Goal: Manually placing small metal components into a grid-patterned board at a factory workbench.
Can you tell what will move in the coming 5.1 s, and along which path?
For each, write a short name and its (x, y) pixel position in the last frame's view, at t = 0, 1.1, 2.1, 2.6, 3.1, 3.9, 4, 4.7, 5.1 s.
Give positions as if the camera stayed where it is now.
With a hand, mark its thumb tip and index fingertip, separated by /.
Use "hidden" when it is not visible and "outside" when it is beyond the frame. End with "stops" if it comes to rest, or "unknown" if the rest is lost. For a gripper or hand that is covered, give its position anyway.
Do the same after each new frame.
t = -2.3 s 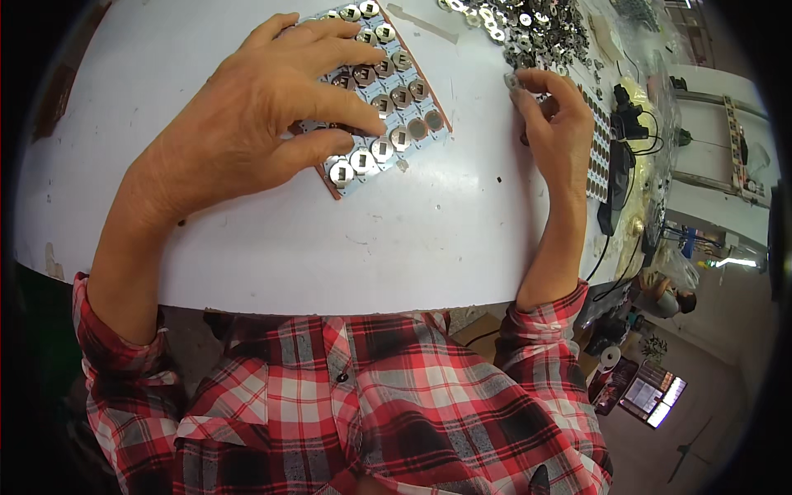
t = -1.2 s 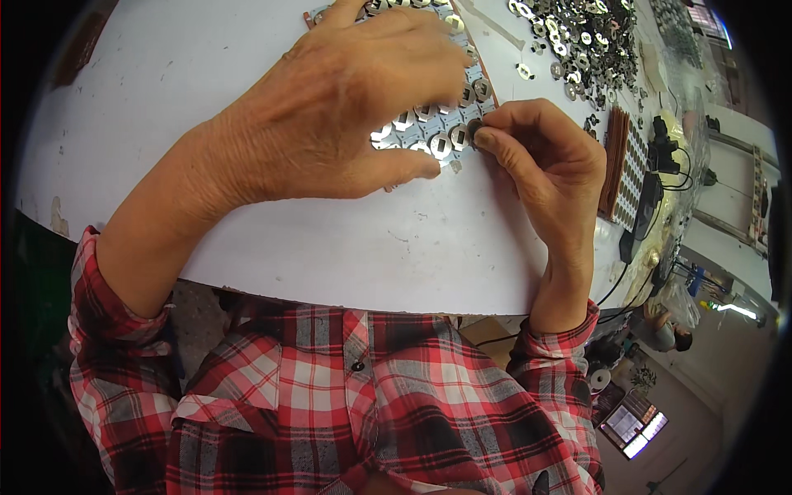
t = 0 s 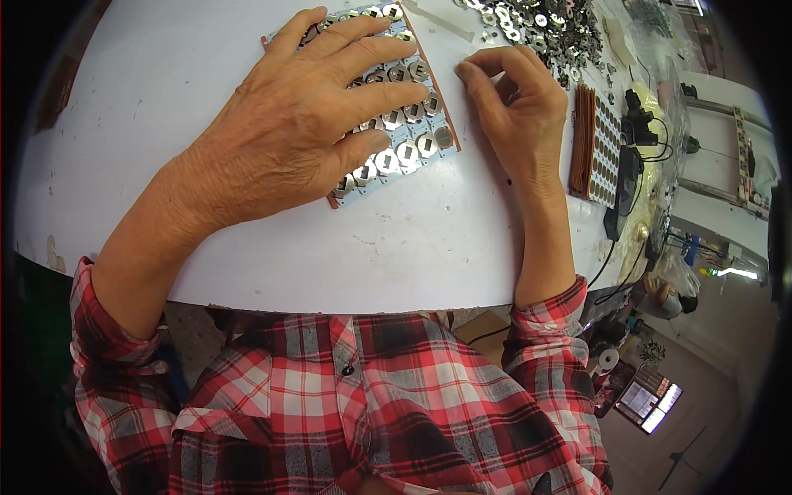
circuit board filled with metal clips: (364, 99) (364, 99) (364, 99) (365, 84) (313, 97) (117, 69) stops
circuit board with bare round pads: (603, 148) (603, 148) (603, 148) (603, 148) (603, 148) (607, 123) (612, 124) (371, 115) (377, 120)
round metal clip: (460, 71) (474, 110) (440, 135) hidden hidden hidden hidden hidden hidden
left hand: (357, 123)/(420, 98) (384, 170)/(436, 110) (388, 139)/(416, 76) (379, 124)/(406, 13) (290, 176)/(342, 14) (288, 115)/(378, 20) (316, 129)/(399, 35) (332, 86)/(315, 43) (291, 79)/(298, 5)
right hand: (467, 72)/(472, 60) (482, 107)/(482, 109) (451, 137)/(446, 120) (467, 108)/(461, 100) (467, 111)/(460, 106) (588, 138)/(586, 142) (602, 138)/(600, 142) (556, 103)/(559, 96) (518, 106)/(516, 75)

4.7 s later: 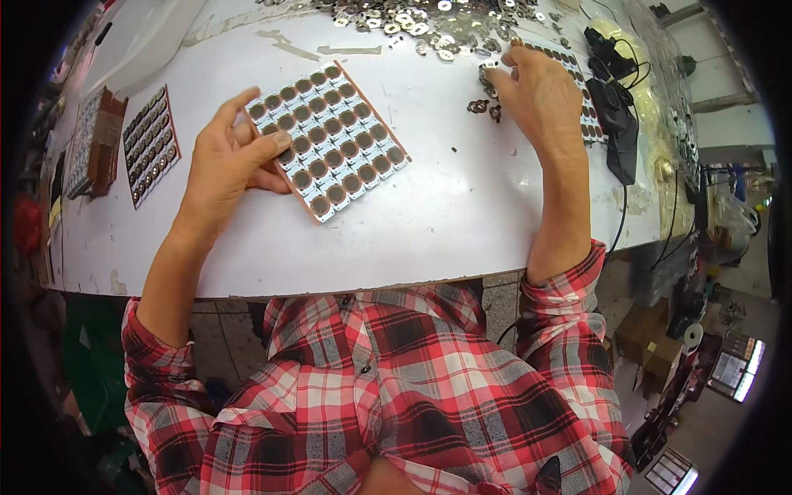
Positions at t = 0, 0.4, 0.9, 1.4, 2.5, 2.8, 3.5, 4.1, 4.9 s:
circuit board with bare round pads: (328, 140) (336, 142) (347, 151) (360, 140) (364, 133) (367, 136) (373, 149) stops
round metal clip: hidden (431, 92) (406, 112) (431, 101) (368, 102) (323, 111) (315, 125) stops
left hand: (284, 128)/(275, 103) (263, 132)/(251, 83) (287, 157)/(298, 95) (331, 224)/(330, 168) (245, 338)/(215, 292) (366, 251)/(346, 173) (381, 234)/(363, 200) (375, 224)/(362, 207) (376, 223)/(361, 202)
right hand: (495, 69)/(499, 61) (452, 86)/(441, 61) (421, 112)/(409, 97) (441, 97)/(430, 85) (379, 105)/(370, 96) (324, 107)/(324, 101) (321, 125)/(317, 118) (324, 123)/(318, 114) (335, 110)/(324, 98)

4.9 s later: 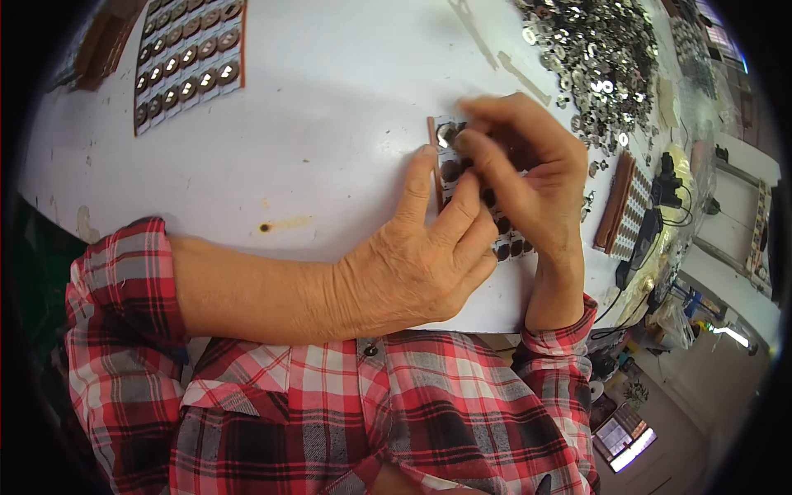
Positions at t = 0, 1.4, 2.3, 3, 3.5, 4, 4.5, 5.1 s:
circuit board with bare round pads: (483, 189) (490, 197) (469, 208) stops
round metal clip: (445, 134) (453, 144) (480, 131) (455, 148) (438, 149) (438, 149) (436, 155) (432, 150)
left hand: (457, 268)/(453, 243) (449, 266)/(450, 240) (417, 285)/(453, 196) (428, 289)/(481, 232) (434, 294)/(480, 235) (440, 286)/(475, 238) (438, 286)/(479, 233) (428, 296)/(479, 234)
right hand: (475, 135)/(473, 114) (462, 153)/(464, 142) (490, 126)/(488, 109) (466, 140)/(463, 125) (455, 150)/(457, 142) (454, 147)/(457, 136) (468, 148)/(465, 131) (538, 142)/(537, 124)

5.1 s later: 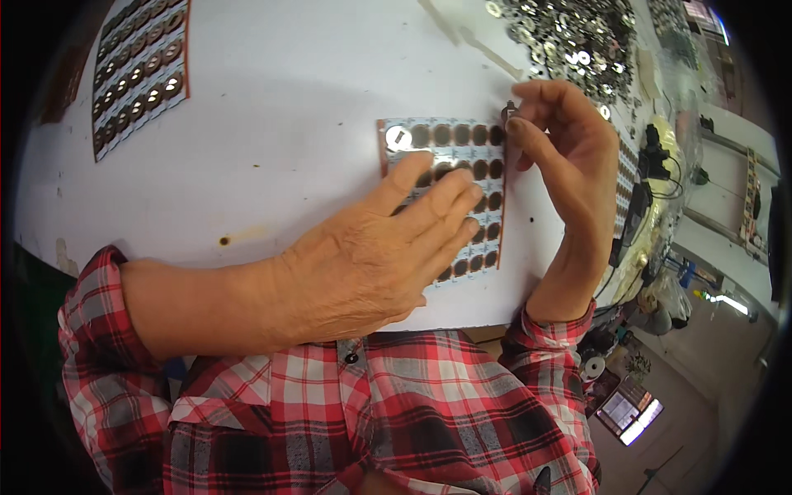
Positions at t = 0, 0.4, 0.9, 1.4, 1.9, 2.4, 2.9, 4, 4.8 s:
round metal clip: (397, 137) (397, 137) (397, 137) (397, 137) (403, 135) (398, 150) (405, 146) (408, 144) (424, 159)
round metal clip: (509, 114) (461, 139) (434, 134) hidden hidden hidden hidden hidden (465, 105)
left hand: (411, 294)/(460, 225) (419, 276)/(452, 226) (414, 274)/(448, 231) (411, 279)/(442, 239) (424, 277)/(454, 237) (418, 298)/(446, 251) (422, 286)/(453, 243) (423, 285)/(449, 243) (415, 289)/(440, 251)
right hand: (517, 122)/(515, 103) (476, 136)/(458, 120) (439, 142)/(429, 118) (430, 140)/(422, 106) (417, 151)/(415, 119) (410, 162)/(419, 141) (440, 134)/(436, 117) (419, 155)/(424, 119) (435, 163)/(438, 152)

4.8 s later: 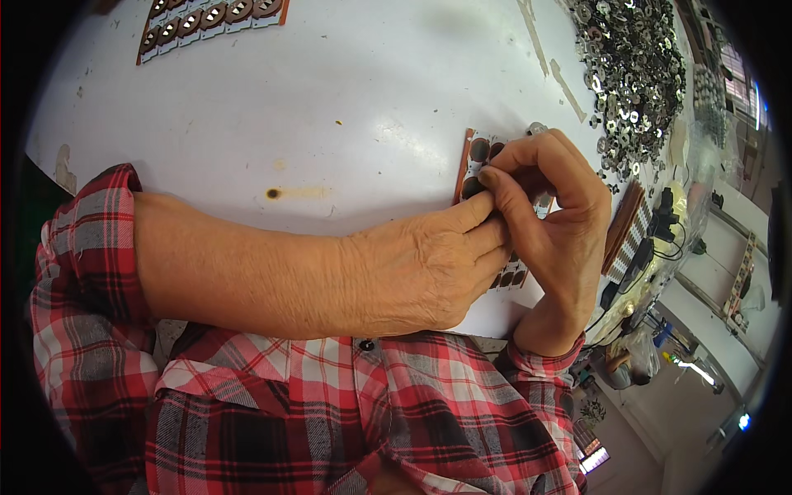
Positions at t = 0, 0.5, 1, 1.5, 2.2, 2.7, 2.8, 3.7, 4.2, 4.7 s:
round metal clip: (488, 167) (495, 148) (486, 152) (480, 151) stops
round metal clip: (536, 129) (536, 129) (536, 129) (536, 129) (536, 129) (536, 129) (541, 150) (498, 157) (493, 152) (489, 152)
left hand: (441, 287)/(471, 256) (444, 285)/(468, 253) (438, 287)/(477, 255) (439, 291)/(472, 257) (444, 290)/(495, 247) (453, 286)/(493, 245) (456, 285)/(493, 244) (443, 284)/(495, 247) (448, 286)/(494, 246) (422, 297)/(482, 251)
right hand: (495, 174)/(503, 165) (506, 158)/(505, 141) (499, 156)/(503, 146) (488, 159)/(494, 144) (562, 133)/(564, 123) (550, 146)/(544, 125) (554, 155)/(549, 136) (500, 163)/(508, 149) (498, 159)/(498, 140) (495, 164)/(490, 142)

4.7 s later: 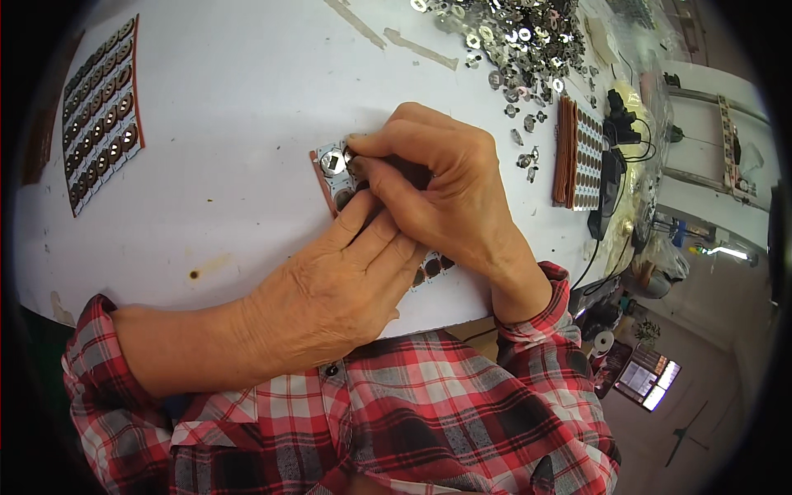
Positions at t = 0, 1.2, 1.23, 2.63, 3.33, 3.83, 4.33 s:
round metal clip: hidden hidden hidden hidden (492, 75) (456, 84) (409, 132)
left hand: (378, 311)/(412, 247) (390, 293)/(416, 235) (392, 292)/(417, 235) (393, 290)/(417, 239) (384, 310)/(416, 241) (385, 305)/(418, 236) (389, 304)/(417, 236)
right hand: (380, 160)/(362, 143) (397, 144)/(389, 130) (398, 142)/(392, 127) (403, 144)/(402, 134) (493, 78)/(491, 66) (464, 88)/(465, 83) (424, 127)/(411, 113)

